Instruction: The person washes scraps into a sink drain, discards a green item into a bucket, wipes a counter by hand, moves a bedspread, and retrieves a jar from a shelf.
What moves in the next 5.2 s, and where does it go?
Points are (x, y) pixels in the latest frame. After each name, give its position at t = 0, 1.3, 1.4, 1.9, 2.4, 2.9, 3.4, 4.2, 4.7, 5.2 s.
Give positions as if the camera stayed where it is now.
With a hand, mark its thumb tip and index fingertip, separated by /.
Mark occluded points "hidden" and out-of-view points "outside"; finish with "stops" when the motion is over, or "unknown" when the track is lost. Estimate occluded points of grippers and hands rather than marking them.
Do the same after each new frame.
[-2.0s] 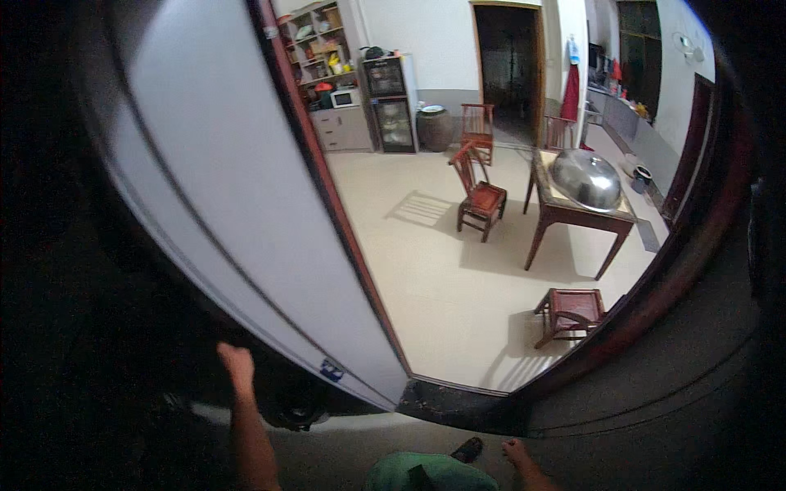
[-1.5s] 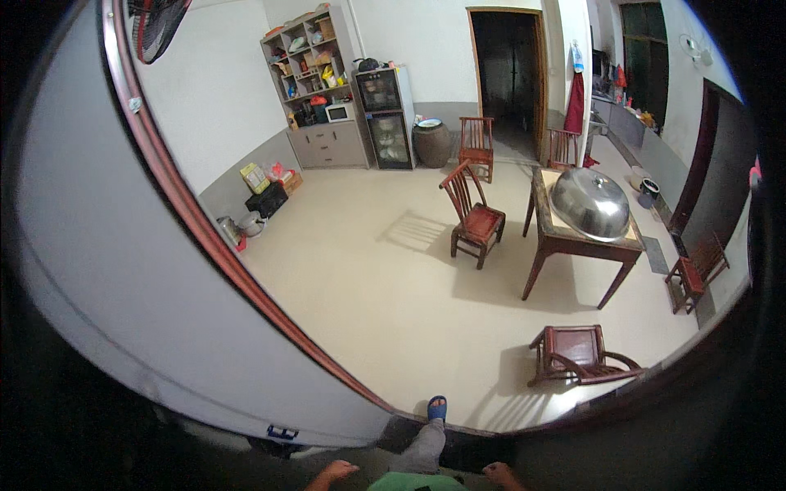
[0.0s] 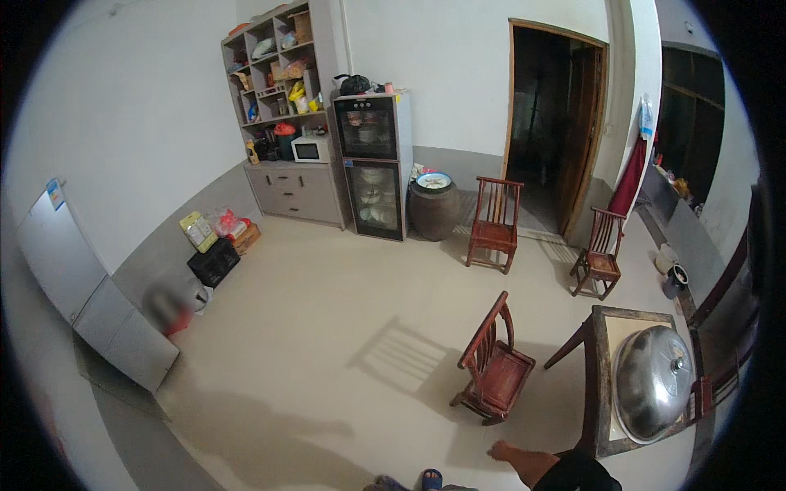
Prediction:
left hand: outside (304, 298)/(304, 299) (306, 290)/(307, 289) (284, 266)/(285, 268) (278, 279)/(278, 281) (264, 268)/(265, 272) (267, 254)/(265, 256) (256, 243)/(257, 244) (261, 251)/(261, 254) (260, 249)/(260, 250)
right hand: (486, 458)/(492, 455) (414, 310)/(417, 314) (410, 279)/(413, 284) (360, 271)/(363, 274) (337, 247)/(341, 252) (328, 221)/(331, 224) (338, 226)/(338, 228) (310, 225)/(315, 227) (323, 233)/(325, 235) (320, 229)/(323, 230)

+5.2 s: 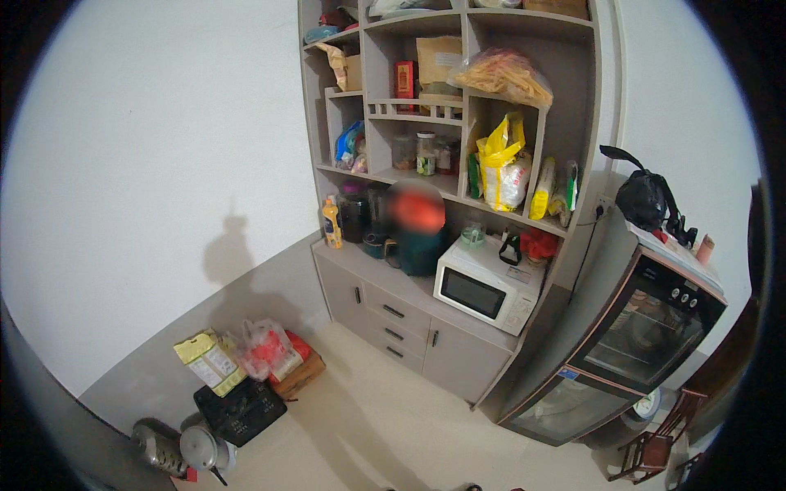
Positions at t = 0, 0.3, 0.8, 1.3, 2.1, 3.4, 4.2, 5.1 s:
clear plastic jar with translucent lid: (403, 152) (403, 152) (403, 152) (403, 152) (402, 154) (383, 145) (386, 151) (391, 150)
left hand: outside (330, 479)/(324, 473) (356, 283)/(340, 266) (399, 144)/(397, 138) (416, 145)/(408, 132) (383, 151)/(377, 128) (381, 148)/(377, 129) (395, 147)/(387, 133)
right hand: outside (471, 481)/(474, 483) (452, 426)/(456, 431) (453, 389)/(455, 392) (420, 394)/(418, 395) (421, 399)/(419, 401) (423, 408)/(421, 408) (421, 401)/(417, 407)

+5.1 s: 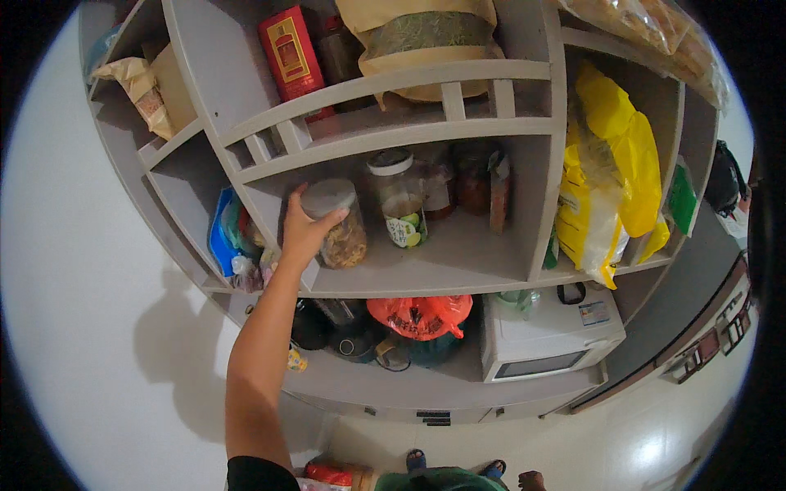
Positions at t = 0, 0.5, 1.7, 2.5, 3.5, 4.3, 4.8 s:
clear plastic jar with translucent lid: (336, 223) (322, 231) (351, 208) stops
left hand: (343, 214)/(307, 186) (350, 213)/(309, 189) (469, 437)/(466, 429) (433, 479)/(426, 477) (582, 471)/(580, 468) (510, 448)/(504, 446) (531, 459)/(525, 458)
right hand: (522, 475)/(522, 481) (523, 477)/(522, 481) (539, 475)/(540, 478) outside outside outside outside

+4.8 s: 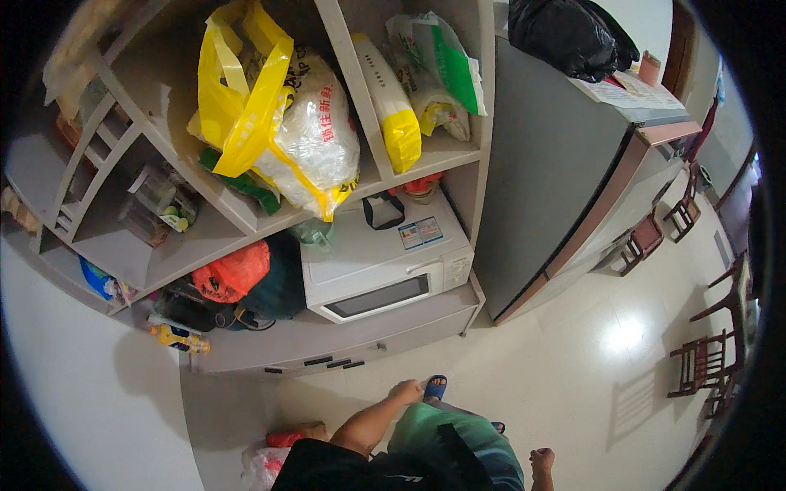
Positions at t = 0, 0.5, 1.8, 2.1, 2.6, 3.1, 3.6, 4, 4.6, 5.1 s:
black headlamp with strap: (383, 210) (383, 210) (383, 210) (383, 210) (383, 210) (383, 210) (390, 211) (385, 224) (373, 244) (367, 241)
left hand: (423, 393)/(418, 393) (425, 397)/(420, 396) (427, 389)/(419, 389) (429, 386)/(420, 386) (424, 294)/(417, 290) (391, 194)/(376, 189) (390, 188)/(375, 185) (383, 216)/(377, 210) (386, 234)/(373, 228) (392, 238)/(376, 234)
right hand: (534, 454)/(537, 453) (529, 457)/(528, 459) (530, 451)/(528, 455) (527, 455)/(526, 457) (527, 453)/(526, 455) (508, 473)/(509, 474) (511, 468)/(511, 469) (514, 459)/(513, 460) (433, 270)/(437, 269) (386, 214)/(387, 207)

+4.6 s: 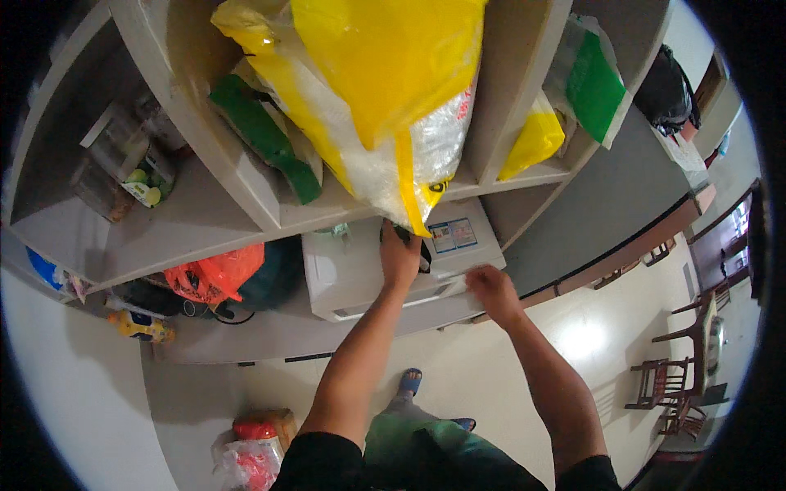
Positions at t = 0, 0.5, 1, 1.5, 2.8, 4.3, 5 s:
black headlamp with strap: (413, 245) (402, 238) (404, 239) (384, 235) hidden (435, 228) (629, 267)
left hand: (418, 231)/(401, 221) (423, 236)/(403, 228) (424, 236)/(400, 224) (423, 238)/(409, 222) (430, 241)/(415, 229) (430, 236)/(400, 210) (552, 267)/(543, 211)
right hand: (473, 283)/(473, 281) (419, 207)/(419, 198) (420, 212)/(417, 206) (425, 214)/(424, 203) (421, 215)/(419, 207) (499, 324)/(494, 320) (487, 457)/(483, 458)

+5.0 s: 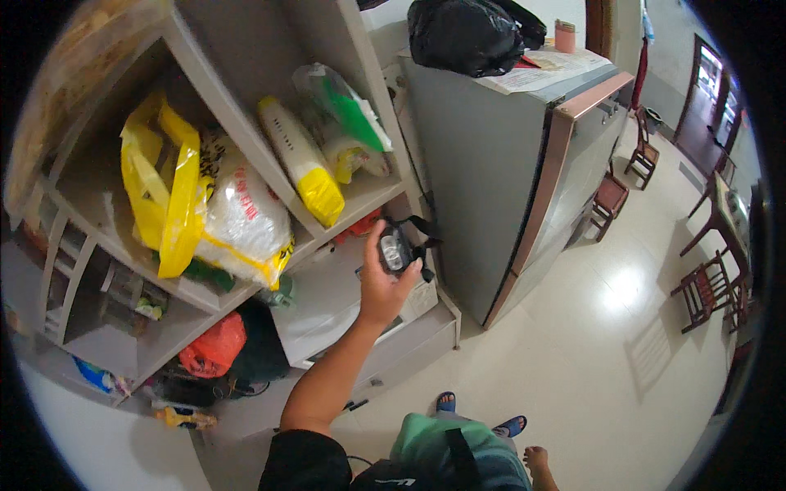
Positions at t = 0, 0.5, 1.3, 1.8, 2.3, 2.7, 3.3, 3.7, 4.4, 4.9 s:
black headlamp with strap: (395, 249) (338, 249) (361, 285) (347, 276) (356, 246) (366, 272) (358, 253) (345, 252) (363, 250) (363, 250)
left hand: (420, 266)/(386, 227) (349, 250)/(330, 238) (379, 300)/(352, 272) (360, 274)/(335, 261) (354, 215)/(347, 213) (389, 279)/(364, 254) (358, 238)/(334, 237) (364, 263)/(342, 252) (467, 367)/(457, 352) (499, 401)/(490, 392)
right hand: (528, 449)/(526, 452) (540, 451)/(537, 453) (536, 438)/(534, 440) (544, 425)/(542, 426) (535, 450)/(532, 452) (522, 446)/(520, 447) (544, 421)/(542, 423) (532, 466)/(531, 467) (560, 460)/(560, 460) (597, 440)/(595, 440)

